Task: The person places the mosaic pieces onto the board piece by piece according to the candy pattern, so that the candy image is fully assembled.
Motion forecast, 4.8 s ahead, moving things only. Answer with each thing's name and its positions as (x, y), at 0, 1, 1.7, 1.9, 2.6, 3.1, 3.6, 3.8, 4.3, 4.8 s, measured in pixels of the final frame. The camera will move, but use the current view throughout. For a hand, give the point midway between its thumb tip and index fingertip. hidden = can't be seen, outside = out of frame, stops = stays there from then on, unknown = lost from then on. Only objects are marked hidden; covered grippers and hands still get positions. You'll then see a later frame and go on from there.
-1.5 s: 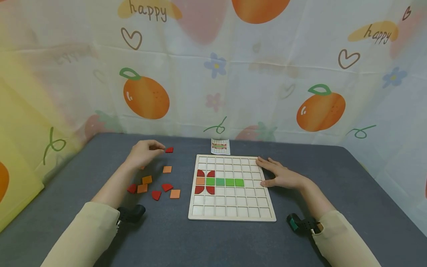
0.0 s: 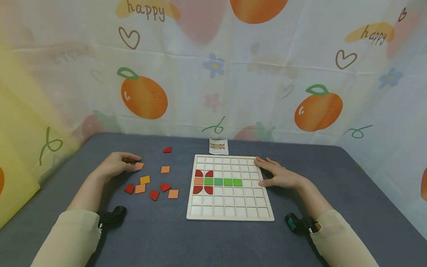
peach-orange square tile: (139, 165) (138, 165) (139, 166) (141, 165) (161, 161) (181, 164) (203, 175) (210, 179) (218, 187) (219, 190)
left hand: (139, 162) (137, 165) (139, 165) (141, 163) (161, 159) (180, 161) (202, 172) (208, 176) (216, 184) (217, 187)

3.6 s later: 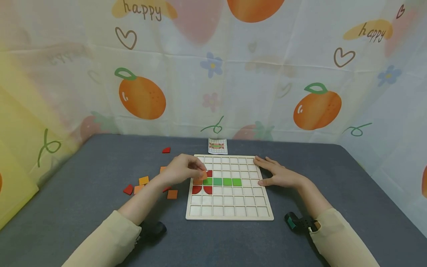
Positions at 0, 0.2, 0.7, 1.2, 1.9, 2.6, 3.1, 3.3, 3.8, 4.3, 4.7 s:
peach-orange square tile: (202, 175) (208, 179) (217, 187) stops
left hand: (201, 172) (207, 176) (215, 184) (216, 187) (216, 189) (216, 187) (208, 175) (196, 167) (171, 159) (165, 166) (164, 169)

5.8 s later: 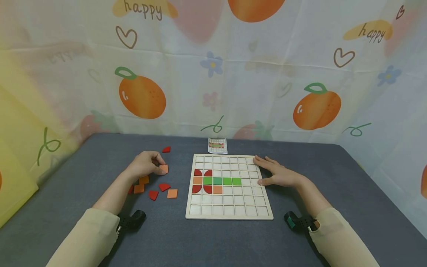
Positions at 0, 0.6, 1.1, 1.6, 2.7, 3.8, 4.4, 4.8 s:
peach-orange square tile: (163, 169) (166, 170) (178, 169) (196, 175) (227, 189) stops
left hand: (163, 170) (165, 167) (175, 166) (191, 172) (223, 185) (225, 189) (222, 185) (210, 177)

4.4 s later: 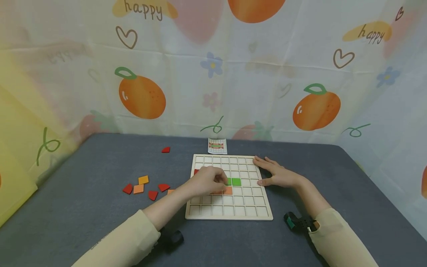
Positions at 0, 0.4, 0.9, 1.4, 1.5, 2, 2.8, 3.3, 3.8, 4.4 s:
peach-orange square tile: (170, 191) (170, 191) (170, 191) (170, 191) (170, 191) (172, 193) (173, 190) (174, 190) (175, 188) (178, 186)
left hand: (222, 186) (210, 178) (191, 175) (175, 182) (172, 185) (171, 191) (170, 190) (171, 188) (174, 186) (177, 184)

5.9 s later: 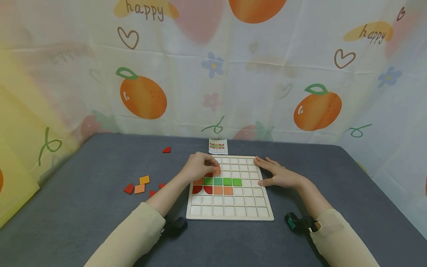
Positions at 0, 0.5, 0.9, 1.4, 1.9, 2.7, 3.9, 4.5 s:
left hand: (214, 168) (215, 170) (216, 172) (216, 173) (215, 172) (182, 167) (140, 180) (139, 180)

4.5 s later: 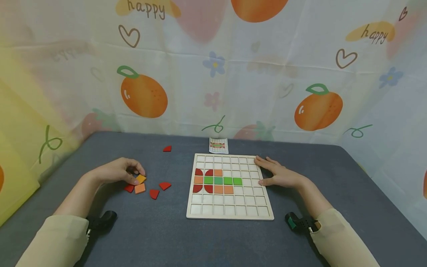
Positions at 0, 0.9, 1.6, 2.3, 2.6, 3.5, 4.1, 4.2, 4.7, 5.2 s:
yellow-orange square tile: (141, 179) (144, 173) (169, 167) (201, 172) (218, 171) (228, 171) stops
left hand: (140, 179) (143, 173) (167, 165) (199, 170) (214, 169) (225, 168) stops

